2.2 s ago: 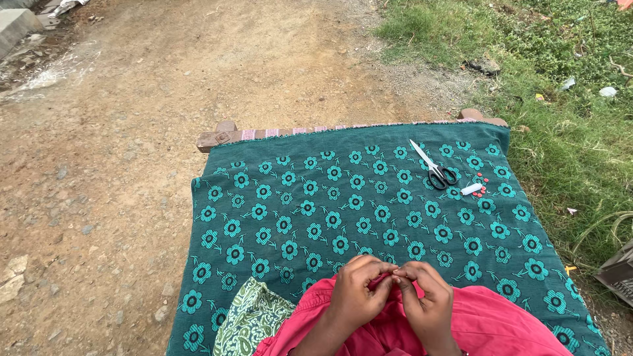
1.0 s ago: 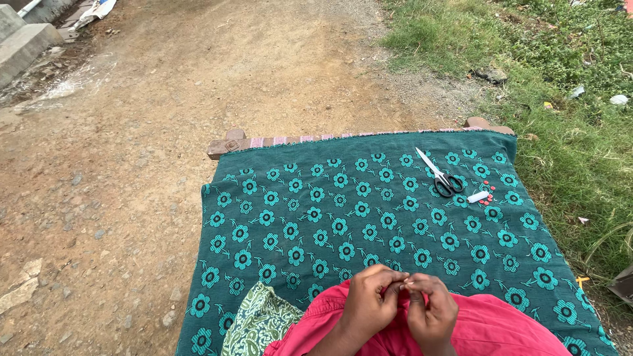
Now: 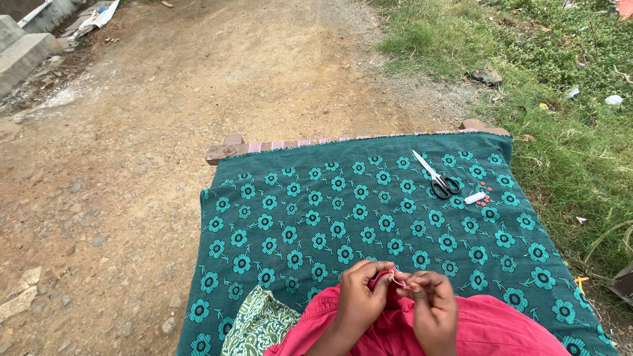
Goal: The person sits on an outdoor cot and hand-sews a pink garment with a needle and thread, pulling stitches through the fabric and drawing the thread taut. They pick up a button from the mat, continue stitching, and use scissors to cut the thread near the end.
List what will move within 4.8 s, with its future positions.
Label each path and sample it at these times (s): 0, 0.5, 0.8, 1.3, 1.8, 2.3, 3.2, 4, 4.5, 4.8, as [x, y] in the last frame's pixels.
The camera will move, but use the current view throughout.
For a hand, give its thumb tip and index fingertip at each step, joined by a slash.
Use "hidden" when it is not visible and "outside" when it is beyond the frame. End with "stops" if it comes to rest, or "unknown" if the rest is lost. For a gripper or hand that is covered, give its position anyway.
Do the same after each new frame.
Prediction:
needle with white thread: [398, 281] [457, 294] [506, 299] [410, 306] [397, 290] [395, 294] [395, 285] [392, 281] [398, 281] [397, 282]
left hand: [388, 275]/[390, 265] [370, 263]/[368, 254] [377, 275]/[377, 266] [381, 284]/[378, 267] [388, 287]/[385, 272] [385, 286]/[391, 278] [391, 307]/[401, 292] [386, 295]/[395, 281] [389, 298]/[399, 289] [385, 295]/[395, 288]
right hand: [415, 286]/[416, 281] [576, 315]/[581, 304] [620, 308]/[626, 301] [434, 304]/[432, 292] [405, 304]/[402, 284] [404, 303]/[401, 289] [405, 297]/[399, 291] [401, 295]/[397, 289] [399, 293]/[397, 287] [397, 289]/[397, 290]

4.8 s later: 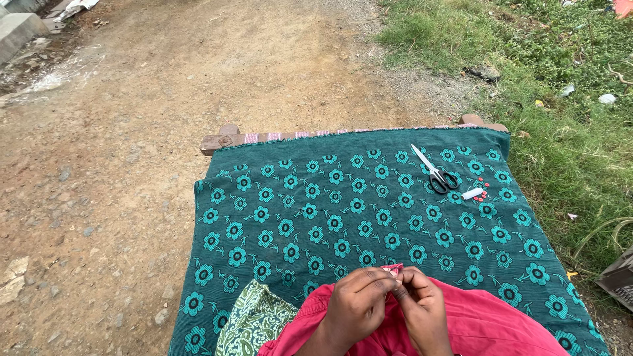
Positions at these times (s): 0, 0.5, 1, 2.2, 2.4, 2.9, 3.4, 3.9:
needle with white thread: [394, 276] hidden hidden [401, 292] [401, 292] [405, 287] [437, 271] [462, 270]
left hand: [382, 289]/[393, 282] [390, 294]/[404, 291] [394, 292]/[395, 285] [392, 290]/[394, 285] [392, 292]/[395, 288] [392, 289]/[394, 285] [387, 282]/[396, 282] [375, 274]/[381, 268]
right hand: [393, 283]/[393, 284] [419, 274]/[404, 272] [411, 289]/[412, 284] [407, 287]/[407, 276] [406, 288]/[406, 277] [419, 276]/[419, 271] [493, 256]/[500, 254] [565, 253]/[578, 258]

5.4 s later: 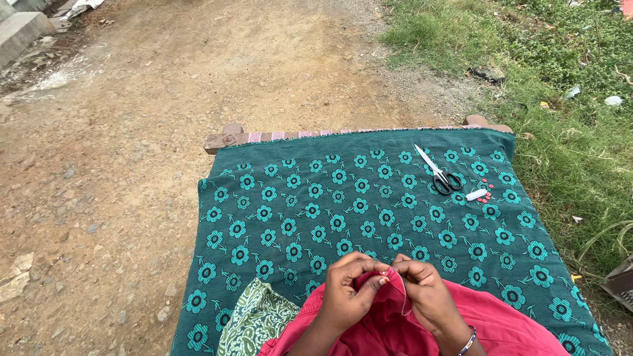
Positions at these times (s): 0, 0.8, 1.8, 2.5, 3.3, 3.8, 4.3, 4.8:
left hand: [385, 278]/[387, 267] [387, 278]/[385, 268] [385, 279]/[384, 271] [381, 279]/[381, 270] [381, 282]/[379, 273] [385, 286]/[384, 276] [381, 285]/[381, 275] [370, 275]/[372, 267]

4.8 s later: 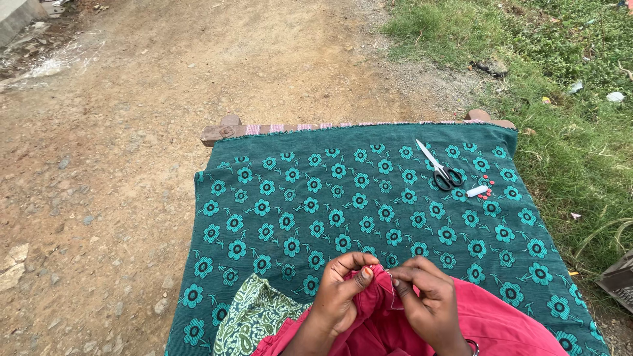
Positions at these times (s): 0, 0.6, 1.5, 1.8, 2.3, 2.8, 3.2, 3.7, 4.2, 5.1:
needle with white thread: [392, 281] [395, 283] [400, 288] [402, 292] [406, 295] [407, 297] [407, 295] [405, 291] [398, 280] [396, 276]
left hand: [370, 271]/[371, 263] [377, 277]/[377, 267] [384, 284]/[382, 273] [385, 283]/[383, 274] [388, 285]/[387, 275] [392, 295]/[389, 281] [391, 289]/[388, 277] [392, 285]/[389, 274] [392, 284]/[393, 274] [394, 279]/[396, 268]
right hand: [397, 280]/[390, 274] [397, 281]/[391, 276] [402, 284]/[395, 279] [399, 287]/[393, 281] [406, 287]/[395, 281] [403, 291]/[396, 288] [403, 286]/[402, 281] [399, 287]/[395, 281] [404, 283]/[403, 280] [402, 281]/[404, 274]

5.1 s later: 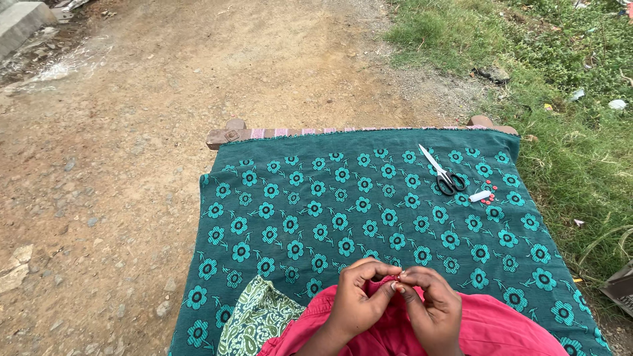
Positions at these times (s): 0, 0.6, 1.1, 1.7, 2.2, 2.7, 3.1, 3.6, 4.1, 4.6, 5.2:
left hand: [396, 283]/[397, 273] [395, 278]/[396, 265] [390, 276]/[391, 276] [386, 272]/[390, 276] [386, 266]/[388, 267] [385, 269]/[387, 272] [379, 266]/[378, 268] [394, 274]/[393, 260] [385, 277]/[389, 272] [388, 277]/[383, 276] [385, 286]/[386, 282]
right hand: [404, 286]/[405, 279] [405, 277]/[407, 280] [400, 283]/[402, 286] [400, 285]/[400, 286] [399, 277]/[400, 268] [396, 276]/[397, 279] [395, 282]/[392, 279] [404, 268]/[406, 267] [399, 281]/[399, 282] [399, 277]/[401, 277] [398, 278]/[402, 275]

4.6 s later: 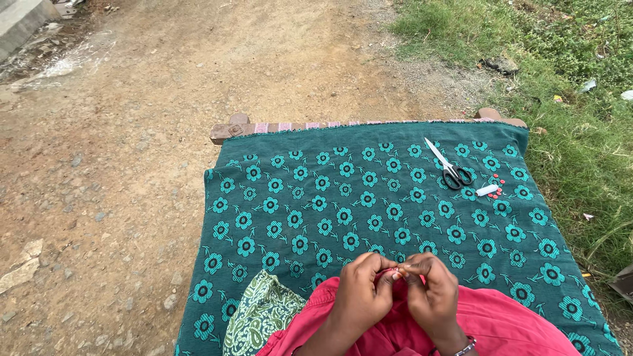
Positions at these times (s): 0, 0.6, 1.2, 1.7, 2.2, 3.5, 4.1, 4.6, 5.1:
pink garment: [413, 320] [419, 324] [429, 331] [434, 320] [421, 346] [424, 300] [420, 302] stops
needle with white thread: hidden [402, 285] [411, 278] [487, 296] [465, 343] [421, 261] [426, 257] [418, 266] [423, 270]
left hand: [395, 271]/[390, 270] [392, 280]/[393, 276] [384, 268]/[385, 261] [377, 266]/[381, 257] [396, 285]/[403, 274] [421, 243]/[422, 233] [410, 245]/[415, 232] [417, 255]/[417, 244] [417, 258]/[418, 249]
right hand: [406, 271]/[408, 271] [404, 272]/[409, 270] [455, 270]/[458, 265] outside [563, 323]/[565, 319] [435, 261]/[437, 248] [430, 264]/[442, 240] [421, 259]/[436, 260] [420, 275]/[427, 246]

